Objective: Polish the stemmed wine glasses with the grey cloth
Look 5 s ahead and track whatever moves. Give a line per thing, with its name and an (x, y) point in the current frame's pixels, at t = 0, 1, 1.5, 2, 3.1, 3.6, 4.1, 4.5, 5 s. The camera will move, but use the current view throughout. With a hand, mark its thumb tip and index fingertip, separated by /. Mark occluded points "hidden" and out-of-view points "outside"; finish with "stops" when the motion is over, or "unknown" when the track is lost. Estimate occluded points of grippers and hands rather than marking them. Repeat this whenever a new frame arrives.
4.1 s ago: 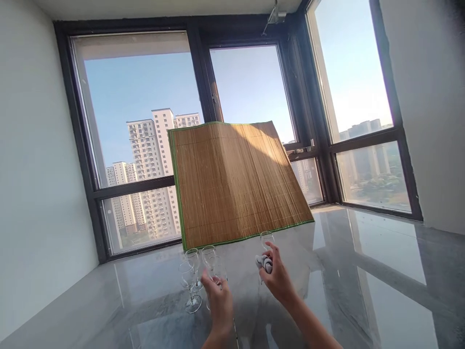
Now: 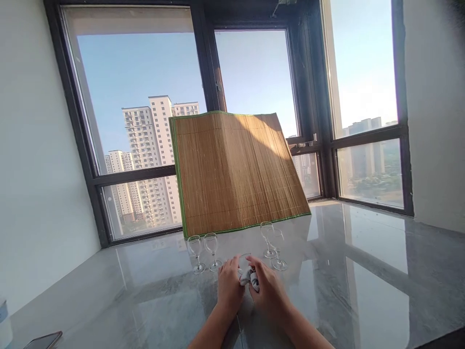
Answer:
grey cloth: (248, 274) (282, 253) (303, 250) (304, 253) (300, 254) (291, 255) (258, 270) (278, 258) (278, 262)
clear stemmed wine glass: (243, 266) (239, 255) (241, 260) (250, 257) (253, 243) stops
clear stemmed wine glass: (212, 251) (212, 251) (212, 251) (212, 251) (212, 251) (230, 258) (249, 266) (253, 264) (253, 261)
left hand: (242, 271)/(244, 259) (245, 261)/(238, 250) (243, 269)/(240, 270) (258, 282)/(259, 276) (230, 254)/(232, 255) unknown
right hand: (258, 281)/(247, 259) (279, 252)/(284, 242) (303, 252)/(311, 242) (305, 254)/(311, 243) (299, 253)/(308, 244) (289, 255)/(294, 245) (262, 271)/(257, 259) (277, 259)/(278, 248) (277, 252)/(279, 242)

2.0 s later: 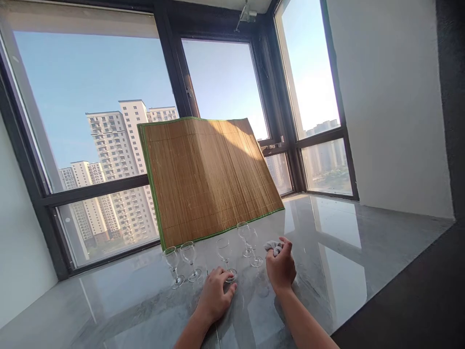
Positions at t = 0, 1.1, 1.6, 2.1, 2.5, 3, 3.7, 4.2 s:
grey cloth: (275, 248) (272, 250) (264, 253) (233, 273) (252, 258) (251, 262) (273, 251) (271, 251)
clear stemmed wine glass: (227, 262) (230, 247) stops
clear stemmed wine glass: (191, 261) (191, 261) (208, 266) (227, 271) (230, 268) (230, 264) (236, 271) (237, 268)
left hand: (235, 285)/(237, 278) (207, 262)/(209, 263) unknown
right hand: (275, 249)/(281, 238) (271, 249)/(278, 239) (261, 253)/(265, 242) (237, 274)/(232, 263) (251, 259)/(251, 248) (248, 253)/(252, 242) (271, 249)/(279, 243) (270, 250)/(277, 243)

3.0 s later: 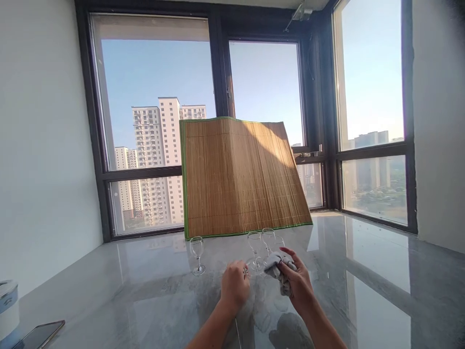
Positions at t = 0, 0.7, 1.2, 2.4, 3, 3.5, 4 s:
grey cloth: (279, 269) (303, 264) (300, 264) (274, 281) (272, 275) (273, 274) (298, 268)
clear stemmed wine glass: (254, 266) (259, 274) (262, 271) (263, 262) stops
clear stemmed wine glass: (197, 255) (197, 255) (197, 255) (238, 255) (258, 273) (257, 275) hidden
left hand: (244, 273)/(248, 273) (264, 279)/(257, 269) (271, 297)/(272, 283) (237, 261)/(235, 248) (249, 282)/(262, 276) (248, 280)/(258, 265) unknown
right hand: (279, 259)/(281, 249) (301, 261)/(310, 257) (299, 262)/(308, 257) (272, 279)/(268, 271) (278, 275)/(271, 266) (269, 277)/(273, 258) (295, 266)/(305, 260)

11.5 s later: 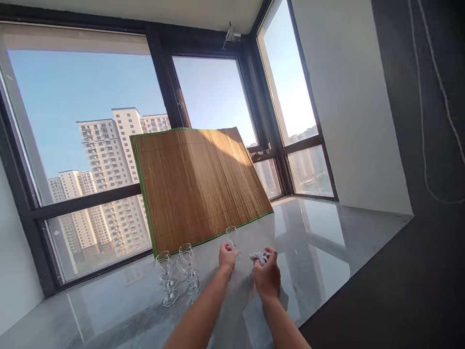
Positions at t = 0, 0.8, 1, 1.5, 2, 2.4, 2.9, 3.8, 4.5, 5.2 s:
grey cloth: (259, 258) (260, 258) (259, 259) (253, 263) (238, 281) (235, 298) (222, 297) (196, 296) (202, 299) (204, 287)
clear stemmed wine glass: (232, 241) (178, 305) (162, 307) (163, 305) (165, 309) (164, 306) (163, 306) (167, 305) stops
left hand: (240, 251)/(234, 246) (190, 302)/(186, 307) (173, 307)/(170, 313) (171, 313)/(168, 318) (168, 314)/(167, 322) (167, 314)/(166, 322) (167, 313)/(166, 321) (171, 309)/(169, 316) stops
right hand: (261, 258)/(266, 249) (259, 258)/(266, 250) (258, 258)/(265, 251) (249, 262)/(256, 253) (238, 275)/(237, 272) (232, 292)/(232, 273) (237, 289)/(227, 272) (194, 298)/(187, 289) (203, 303)/(200, 283) (210, 295)/(201, 274)

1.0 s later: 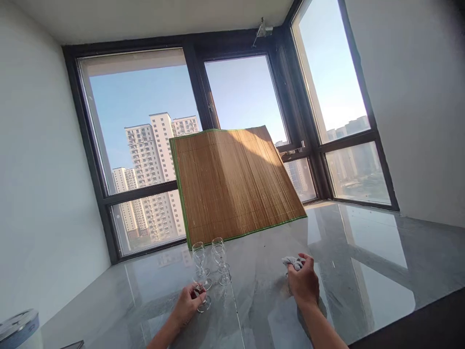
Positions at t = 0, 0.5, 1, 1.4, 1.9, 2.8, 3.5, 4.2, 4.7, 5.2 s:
grey cloth: (294, 263) (286, 266) (270, 281) (267, 296) (254, 293) (231, 286) (235, 290) (236, 280) (236, 280) (258, 251)
clear stemmed wine glass: (201, 289) (200, 288) (200, 290) (199, 288) (199, 288) (204, 286) (204, 285) (204, 285) (205, 285) (247, 251)
left hand: (209, 291)/(206, 296) (207, 296)/(205, 300) (204, 296)/(203, 303) (204, 296)/(203, 303) (204, 295)/(203, 302) (207, 293)/(206, 299) (207, 294)/(204, 297) (207, 292)/(204, 297) (208, 295)/(206, 304) (248, 260)/(252, 267)
right hand: (292, 262)/(300, 256) (283, 264)/(289, 256) (270, 275)/(268, 272) (264, 291)/(263, 272) (269, 288)/(258, 270) (228, 287)/(222, 278) (236, 294)/(232, 275) (242, 288)/(233, 268) (244, 285)/(233, 274) (256, 255)/(256, 244)

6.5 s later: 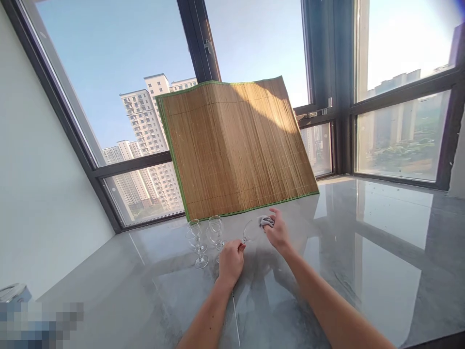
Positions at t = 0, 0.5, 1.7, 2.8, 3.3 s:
grey cloth: (267, 223) (261, 234) (250, 248) (264, 233) (263, 234)
clear stemmed wine glass: (251, 235) (252, 239) (244, 244) (259, 222) (258, 222)
left hand: (243, 246)/(244, 251) (241, 245)/(244, 248) (243, 250)/(247, 254) (215, 241)/(205, 240) (225, 243)/(222, 241)
right hand: (266, 225)/(267, 209) (263, 235)/(253, 222) (249, 251)/(243, 235) (264, 232)/(264, 220) (264, 230)/(265, 221)

